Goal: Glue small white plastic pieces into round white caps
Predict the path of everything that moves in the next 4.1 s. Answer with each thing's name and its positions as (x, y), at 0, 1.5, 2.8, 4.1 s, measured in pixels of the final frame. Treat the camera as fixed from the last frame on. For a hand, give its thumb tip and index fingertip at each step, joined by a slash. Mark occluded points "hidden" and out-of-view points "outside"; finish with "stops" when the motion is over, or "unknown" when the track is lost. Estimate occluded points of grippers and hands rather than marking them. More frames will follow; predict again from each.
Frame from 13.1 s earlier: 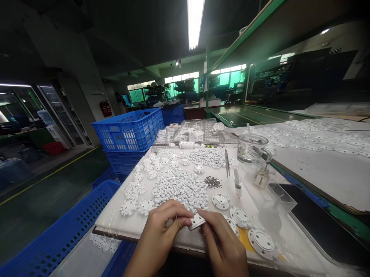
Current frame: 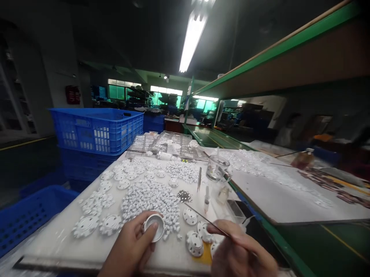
round white cap: (154, 228) (152, 224) (163, 240) (181, 237)
thin applicator stick: (213, 225) (252, 182) hidden hidden
left hand: (160, 218)/(162, 220) (158, 216)/(159, 218) (165, 245)/(175, 229) (171, 240)/(169, 237)
right hand: (228, 239)/(224, 235) (261, 180)/(258, 180) (172, 234)/(169, 231) (186, 232)/(184, 233)

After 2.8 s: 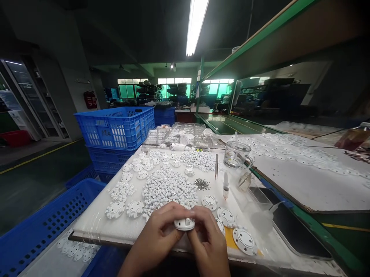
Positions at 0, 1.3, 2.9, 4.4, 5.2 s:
round white cap: (184, 224) (202, 222) (192, 217) (182, 214) (181, 214)
translucent plastic squeeze bottle: (262, 221) (262, 221) (262, 221) (226, 216) (278, 249)
left hand: (187, 229)/(195, 214) (192, 224)/(189, 222) (189, 223)/(190, 215) (184, 211)/(177, 205) (183, 212)/(175, 205)
right hand: (192, 219)/(189, 217) (207, 218)/(205, 219) (265, 227)/(290, 227) (226, 208)/(229, 205) (274, 235)/(277, 234)

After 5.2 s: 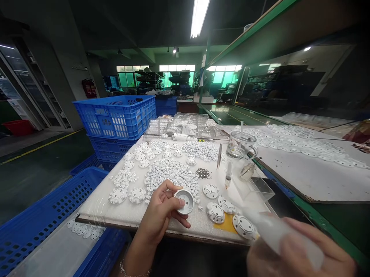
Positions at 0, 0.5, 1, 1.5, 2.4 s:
translucent plastic squeeze bottle: (282, 237) (262, 212) stops
thin applicator stick: hidden hidden (257, 160) (246, 206) hidden
right hand: (279, 224)/(281, 223) (253, 212)/(277, 214) (250, 159)/(254, 161) (262, 213)/(248, 204) unknown

